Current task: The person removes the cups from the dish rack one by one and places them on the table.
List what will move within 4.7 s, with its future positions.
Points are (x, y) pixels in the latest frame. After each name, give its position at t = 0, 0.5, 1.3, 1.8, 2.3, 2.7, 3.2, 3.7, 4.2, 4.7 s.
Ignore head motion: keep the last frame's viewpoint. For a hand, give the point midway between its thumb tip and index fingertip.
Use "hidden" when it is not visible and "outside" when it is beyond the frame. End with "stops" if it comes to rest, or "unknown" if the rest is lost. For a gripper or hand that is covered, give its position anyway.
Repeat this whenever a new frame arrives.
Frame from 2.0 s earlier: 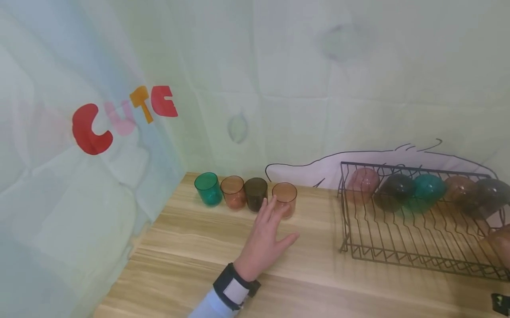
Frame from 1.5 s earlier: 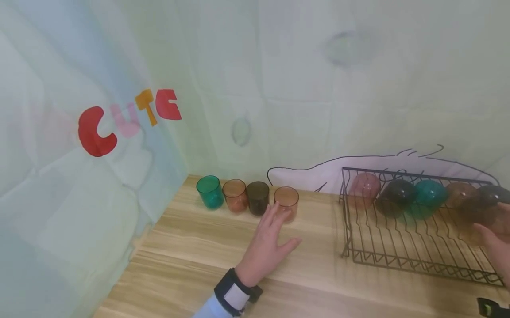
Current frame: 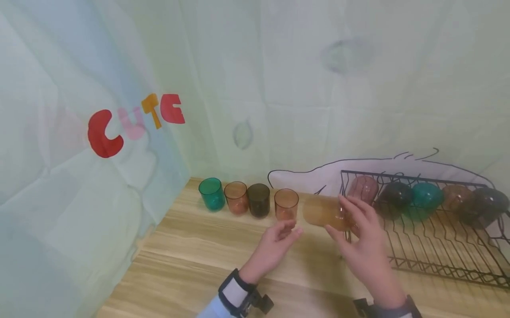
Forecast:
amber translucent cup: (327, 212) (318, 215) (312, 218) (310, 217) (309, 217) (310, 210) (317, 211) stops
left hand: (288, 223) (293, 223) (292, 218) (292, 211) (295, 210) (299, 209) (307, 208) (306, 208) (301, 206) (300, 208)
right hand: (323, 211) (310, 219) (304, 223) (304, 225) (306, 224) (315, 218) (320, 219) stops

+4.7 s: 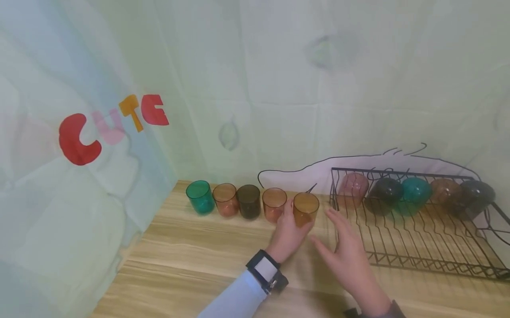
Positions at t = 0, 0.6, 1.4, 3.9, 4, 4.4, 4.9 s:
dark gray translucent cup: (471, 200) (471, 200) (471, 196) (480, 201) (477, 198) (431, 192) (361, 201)
left hand: (291, 208) (276, 216) (267, 222) (268, 233) unknown
right hand: (309, 223) (353, 205) (429, 188) (481, 192) (473, 191) (415, 187) (349, 195)

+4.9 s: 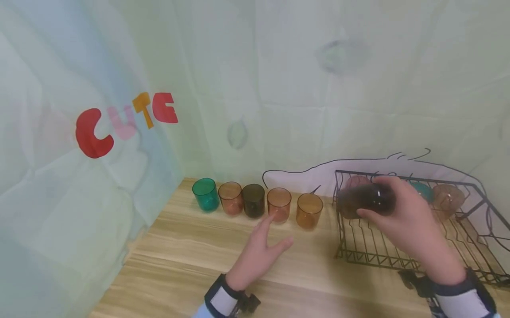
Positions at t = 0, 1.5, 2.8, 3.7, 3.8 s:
dark gray translucent cup: (366, 201) (302, 213) (219, 210) (193, 214) (193, 215)
left hand: (274, 222) (284, 209) (211, 205) (185, 209) (186, 210)
right hand: (354, 196) (295, 217) (302, 225) stops

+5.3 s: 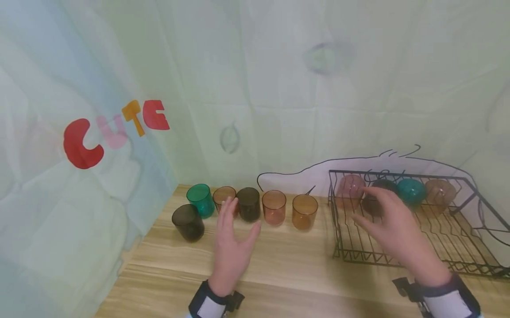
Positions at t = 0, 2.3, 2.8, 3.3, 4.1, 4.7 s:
brown translucent cup: (438, 196) hidden (444, 203) (422, 199) (377, 190) (314, 201)
left hand: (239, 209) (275, 231) (275, 231) unknown

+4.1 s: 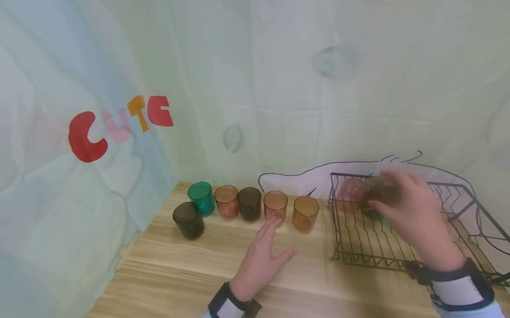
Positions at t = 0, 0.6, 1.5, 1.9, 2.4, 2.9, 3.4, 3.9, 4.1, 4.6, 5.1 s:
brown translucent cup: (381, 193) (318, 201) (307, 209) (303, 213) (296, 219) (289, 222) (277, 224) (230, 220) (223, 221) (219, 222) (217, 223)
left hand: (278, 230) (285, 231) (286, 228) (277, 222) (275, 216) (276, 216) (267, 218) (225, 216) (216, 217) (211, 218) (209, 218)
right hand: (366, 187) (311, 200) (298, 208) (295, 211) (288, 219) (284, 223) (284, 227) (293, 226) stops

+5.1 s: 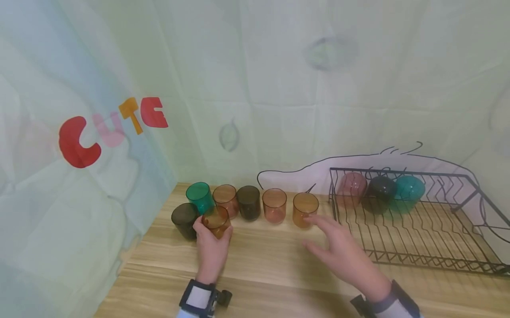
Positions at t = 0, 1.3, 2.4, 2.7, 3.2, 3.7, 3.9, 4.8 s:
teal translucent cup: (408, 193) (408, 193) (402, 190) (403, 192) (410, 198) (411, 185) (409, 180) (329, 196)
left hand: (208, 219) (266, 215) (285, 235) unknown
right hand: (293, 229) (372, 184) (383, 183) (385, 185) (395, 189) (398, 178) (395, 174) (318, 193)

